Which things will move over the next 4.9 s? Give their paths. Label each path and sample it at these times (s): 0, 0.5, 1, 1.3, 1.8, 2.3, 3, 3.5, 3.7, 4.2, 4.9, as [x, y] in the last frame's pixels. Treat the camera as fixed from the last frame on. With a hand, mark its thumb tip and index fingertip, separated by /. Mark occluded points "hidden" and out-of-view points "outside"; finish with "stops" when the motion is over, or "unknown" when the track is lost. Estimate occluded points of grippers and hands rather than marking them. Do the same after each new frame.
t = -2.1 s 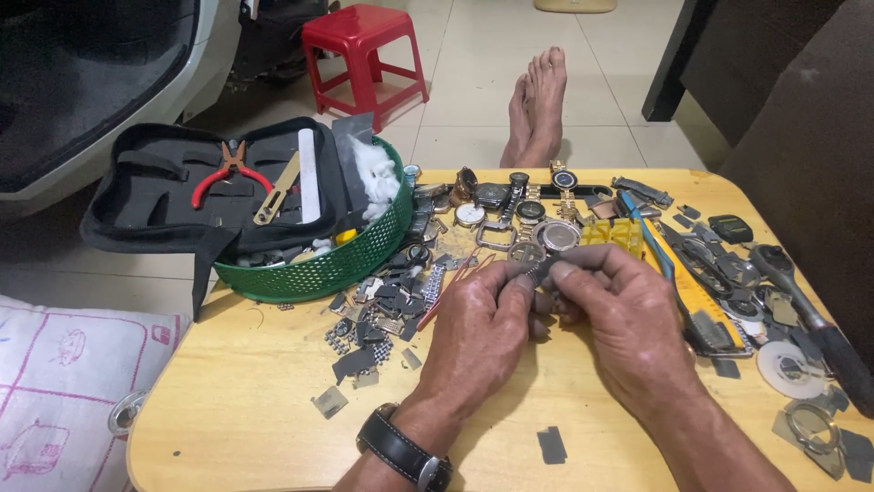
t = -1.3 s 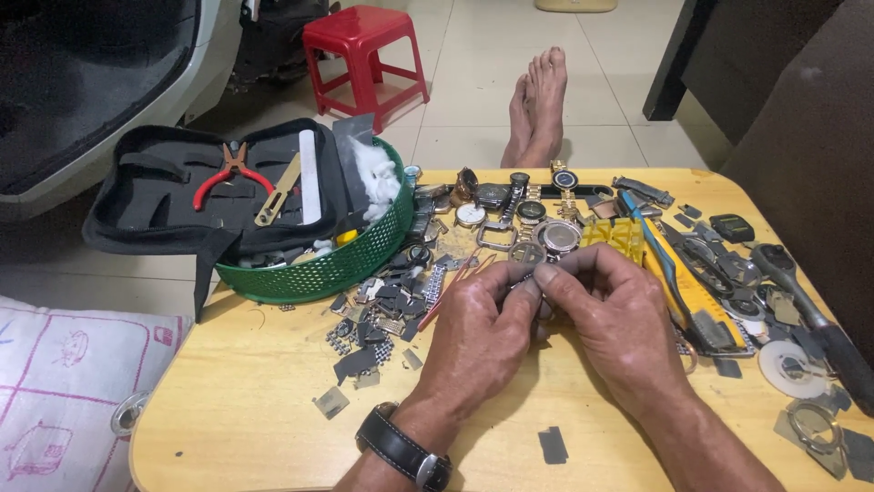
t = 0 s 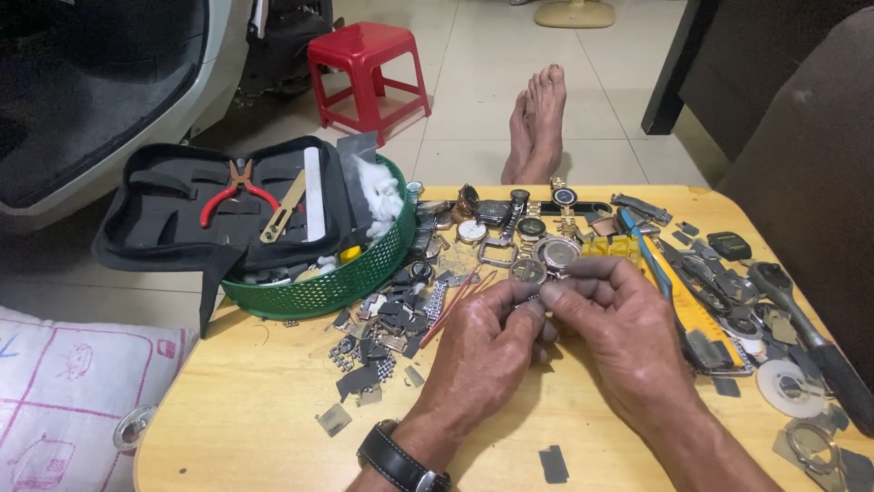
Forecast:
left hand: [536, 311]/[554, 304] [538, 312]/[559, 305] [536, 307]/[558, 301] [537, 306]/[552, 290] [540, 312]/[545, 290] [541, 312]/[548, 290] [535, 310]/[545, 292] [534, 309]/[542, 286] stops
right hand: [556, 298]/[568, 266] [561, 302]/[559, 271] [552, 301]/[545, 285] [554, 294]/[550, 287] [555, 296]/[552, 299] [557, 295]/[551, 300] [559, 296]/[550, 299] stops

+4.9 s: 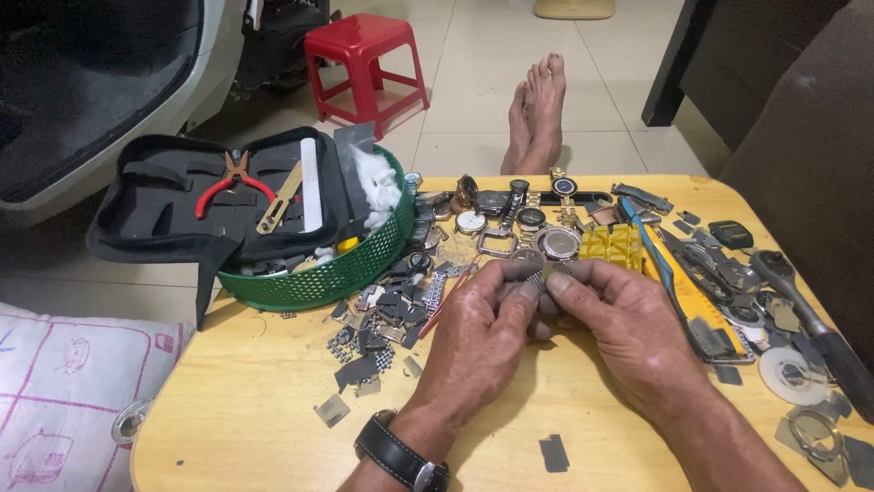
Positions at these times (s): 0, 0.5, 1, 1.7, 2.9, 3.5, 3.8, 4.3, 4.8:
small gray sandpaper piece: [552, 271] [556, 259] [545, 276] [565, 261] [569, 256] [557, 261] [572, 260] hidden hidden
left hand: [533, 297]/[543, 274] [517, 290]/[528, 265] [530, 286]/[540, 262] [542, 309]/[549, 271] [534, 304]/[550, 276] [544, 303]/[551, 281] [541, 303]/[547, 297] [532, 301]/[545, 278] [526, 295]/[540, 262]
right hand: [560, 289]/[548, 283] [570, 280]/[565, 273] [549, 296]/[549, 291] [568, 277]/[559, 293] [570, 277]/[563, 285] [564, 281]/[557, 285] [582, 268]/[568, 269] [555, 290]/[555, 272] [552, 291]/[551, 267]

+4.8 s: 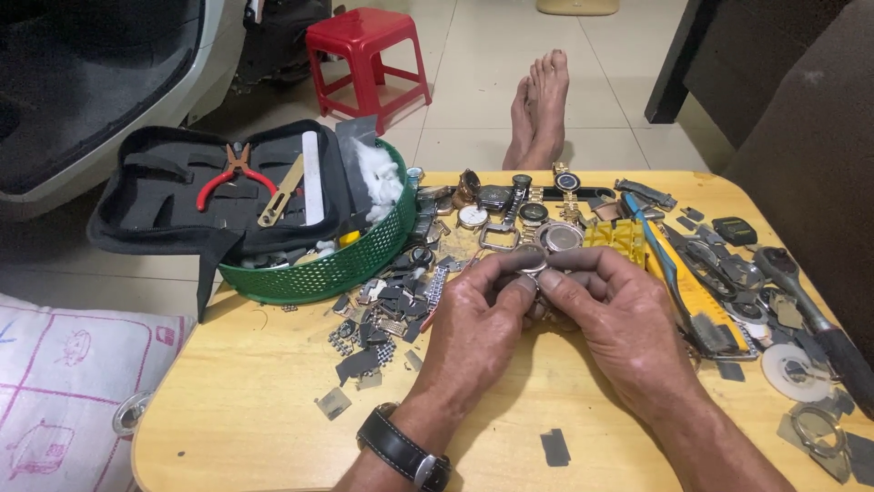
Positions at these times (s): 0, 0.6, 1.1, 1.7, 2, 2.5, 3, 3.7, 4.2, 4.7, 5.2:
silver metal watch band: [533, 272] [544, 277] [542, 273] [522, 281] [522, 280] [520, 280] hidden hidden hidden [556, 284] [556, 291]
long blue tool: [654, 242] [654, 242] [654, 242] [640, 225] [634, 219] [635, 212] [635, 212] hidden hidden hidden hidden
left hand: [527, 290]/[541, 257] [546, 296]/[553, 295] [540, 296]/[543, 295] [524, 290]/[532, 268] [527, 289]/[533, 269] [525, 289]/[532, 266] [537, 285]/[539, 290] [540, 289]/[551, 291] [545, 297]/[554, 260] [549, 308]/[546, 267] [544, 304]/[539, 263]
right hand: [553, 286]/[551, 262] [561, 276]/[554, 274] [561, 287]/[549, 278] [606, 290]/[603, 283] [566, 283]/[584, 277] [569, 299]/[578, 300] [579, 281]/[590, 254] [563, 282]/[574, 236] [557, 289]/[546, 276] [569, 287]/[577, 254] [573, 287]/[597, 241]

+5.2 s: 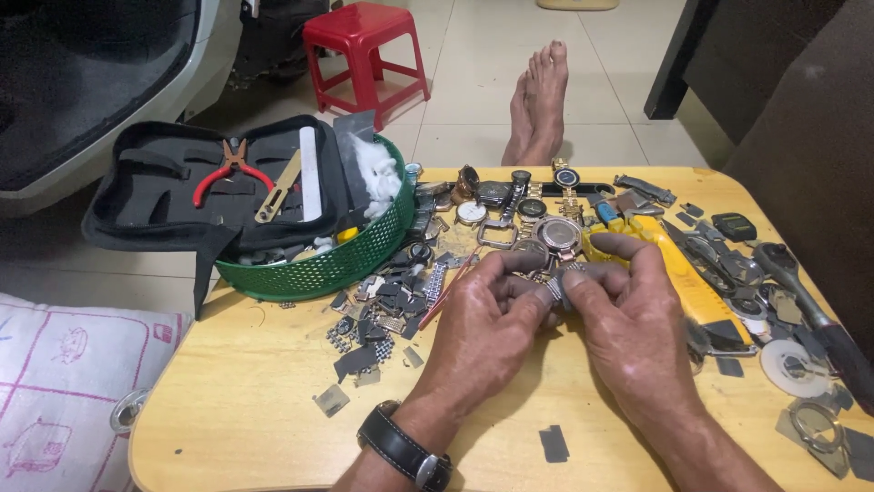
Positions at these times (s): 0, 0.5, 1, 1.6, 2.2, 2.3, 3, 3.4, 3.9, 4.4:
silver metal watch band: [556, 288] [563, 292] [555, 270] [561, 277] [560, 279] [560, 278] [543, 286] [547, 288] [544, 289] [544, 279]
left hand: [544, 302]/[539, 261] [547, 308]/[555, 277] [540, 298]/[539, 253] [536, 302]/[532, 250] [530, 300]/[527, 253] [533, 300]/[532, 253] [527, 294]/[520, 246] [527, 295]/[522, 246] [525, 293]/[516, 242] [530, 296]/[527, 249]
right hand: [573, 284]/[597, 239] [581, 272]/[587, 248] [556, 287]/[570, 245] [561, 302]/[571, 246] [558, 307]/[563, 258] [557, 303]/[563, 260] [564, 295]/[567, 258] [570, 287]/[568, 258] [568, 294]/[572, 252] [550, 297]/[560, 272]

